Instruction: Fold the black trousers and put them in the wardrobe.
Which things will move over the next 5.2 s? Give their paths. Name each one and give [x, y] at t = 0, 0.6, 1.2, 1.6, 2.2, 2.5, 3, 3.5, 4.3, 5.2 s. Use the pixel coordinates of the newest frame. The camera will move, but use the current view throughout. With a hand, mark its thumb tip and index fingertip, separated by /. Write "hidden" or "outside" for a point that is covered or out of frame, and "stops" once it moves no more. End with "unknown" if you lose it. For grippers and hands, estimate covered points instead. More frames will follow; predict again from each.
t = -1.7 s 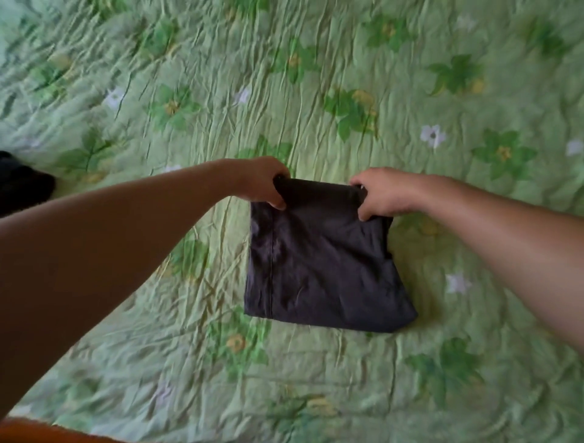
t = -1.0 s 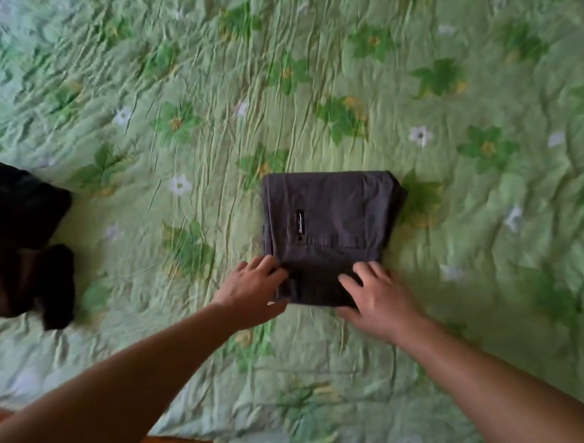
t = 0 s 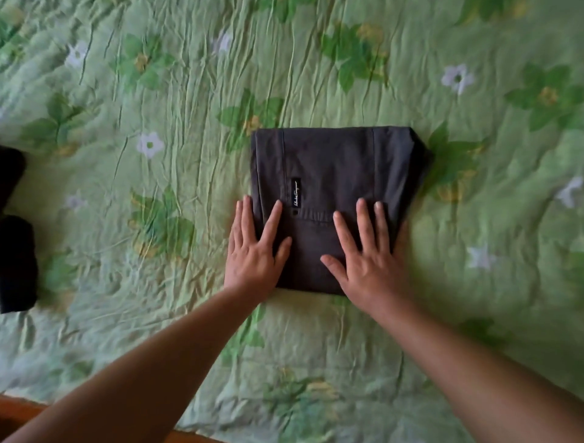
left hand: [286, 237]/[273, 201] [280, 216]/[285, 177] unknown
right hand: [325, 256]/[338, 217] [364, 222]/[360, 197] unknown

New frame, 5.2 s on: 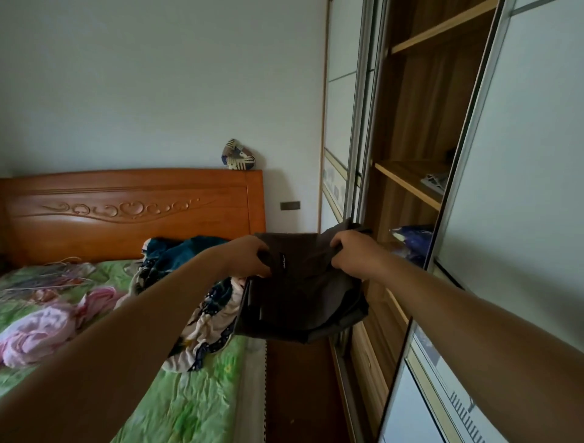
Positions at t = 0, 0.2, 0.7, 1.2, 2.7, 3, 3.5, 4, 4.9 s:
black trousers: [303, 285] [305, 251] [322, 182] [372, 166] [507, 201] [507, 205] [505, 204] [494, 188] [460, 192]
left hand: [266, 271]/[269, 258] [274, 240]/[276, 229] [303, 172]/[308, 169] [354, 153]/[363, 151] [496, 175]/[511, 170] [496, 178]/[509, 176] [495, 177]/[508, 175] [471, 170]/[493, 173] [348, 256]/[370, 270]
right hand: [335, 258]/[332, 251] [332, 225]/[330, 219] [346, 165]/[348, 162] [399, 152]/[405, 147] [501, 178]/[549, 178] [502, 182]/[552, 187] [503, 181]/[548, 187] [475, 179]/[502, 188] [252, 267]/[232, 288]

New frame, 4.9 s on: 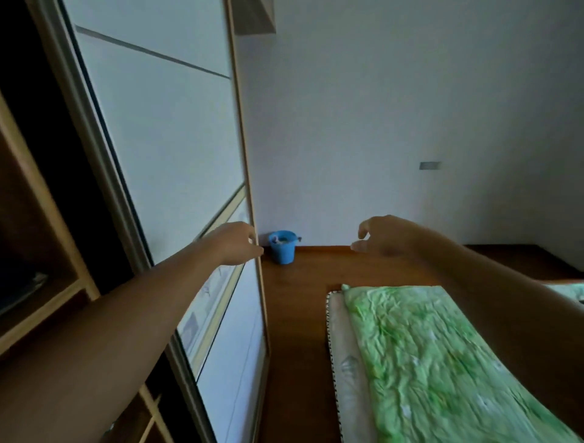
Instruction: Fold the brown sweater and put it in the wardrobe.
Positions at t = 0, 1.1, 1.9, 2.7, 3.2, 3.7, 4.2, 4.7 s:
left hand: [263, 248]/[255, 239] [313, 198]/[311, 198] [350, 186]/[350, 185] [383, 184]/[388, 184] [447, 185]/[454, 185] [508, 191]/[515, 193] [569, 215]/[580, 220] outside
right hand: [350, 246]/[360, 239] [352, 199]/[355, 202] [370, 187]/[375, 189] [397, 186]/[403, 189] [457, 190]/[463, 195] [515, 202]/[518, 207] [567, 226]/[572, 234] outside

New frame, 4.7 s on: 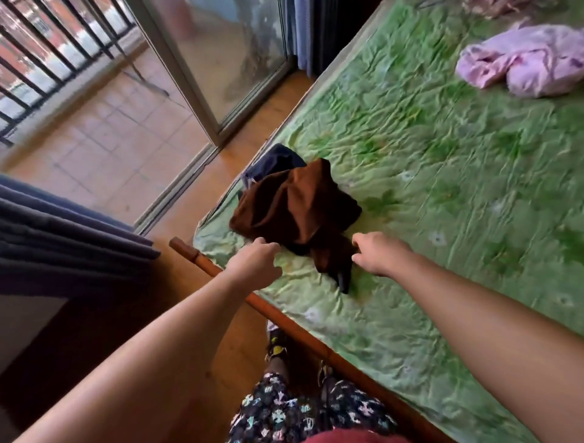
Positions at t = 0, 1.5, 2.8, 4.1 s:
brown sweater with grey trim: [297, 210] [378, 150] outside outside
left hand: [279, 268]/[278, 250] [426, 17]/[434, 7] outside outside
right hand: [356, 253]/[357, 248] [498, 51]/[485, 91] outside unknown

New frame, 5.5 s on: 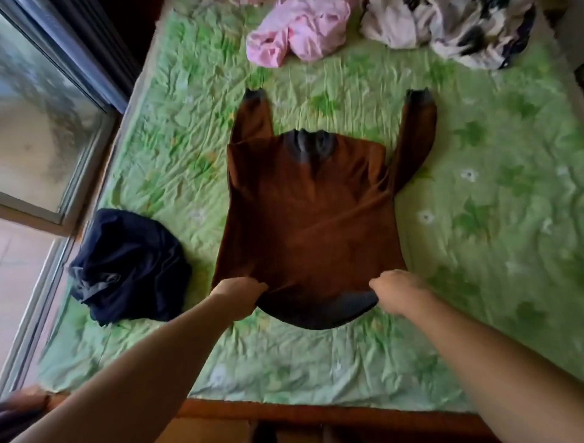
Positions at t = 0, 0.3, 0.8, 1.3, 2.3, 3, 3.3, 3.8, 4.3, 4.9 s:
brown sweater with grey trim: [312, 224] [312, 239] [314, 250] [315, 257] [305, 241] [290, 231] [287, 249] [315, 266] [313, 263] [311, 260]
left hand: [255, 294]/[266, 290] [252, 332]/[270, 320] [258, 370]/[268, 352] [280, 268]/[279, 242] [228, 180]/[230, 177] [201, 170]/[202, 160] [208, 204]/[208, 204] [255, 276]/[253, 264] [252, 307]/[255, 278] [231, 216]/[237, 218]
right hand: [384, 291]/[377, 292] [372, 337]/[366, 336] [372, 377]/[374, 368] [316, 280]/[318, 249] [253, 156]/[268, 139] [225, 130]/[219, 128] [260, 211]/[257, 211] [304, 304]/[291, 289] [320, 324]/[298, 327] [266, 209]/[280, 200]

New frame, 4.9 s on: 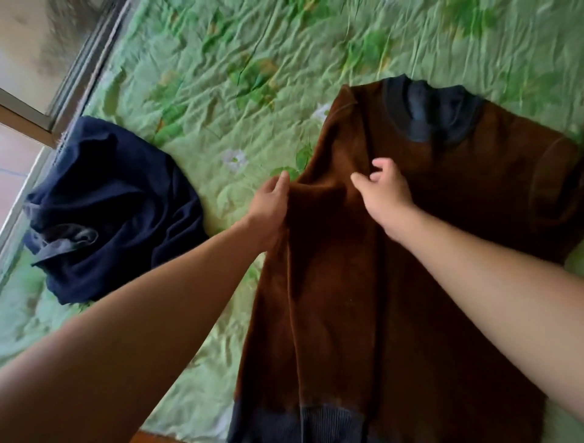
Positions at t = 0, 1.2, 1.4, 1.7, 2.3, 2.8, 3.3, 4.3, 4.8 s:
brown sweater with grey trim: [411, 279] [406, 262] [407, 267] [409, 268] [404, 276] [406, 273] [426, 286] [522, 254] [504, 297]
left hand: [291, 175]/[297, 179] [295, 206]/[295, 172] [277, 200]/[289, 170] [272, 200]/[278, 179] [328, 244]/[326, 204] [335, 245]/[331, 204] [499, 207]/[506, 175] outside outside/[565, 141]
right hand: [350, 175]/[370, 165] [315, 162]/[321, 130] [324, 201]/[342, 163] [352, 305]/[372, 284] [368, 387]/[383, 358] [362, 384]/[359, 321] [583, 233]/[579, 243] outside outside

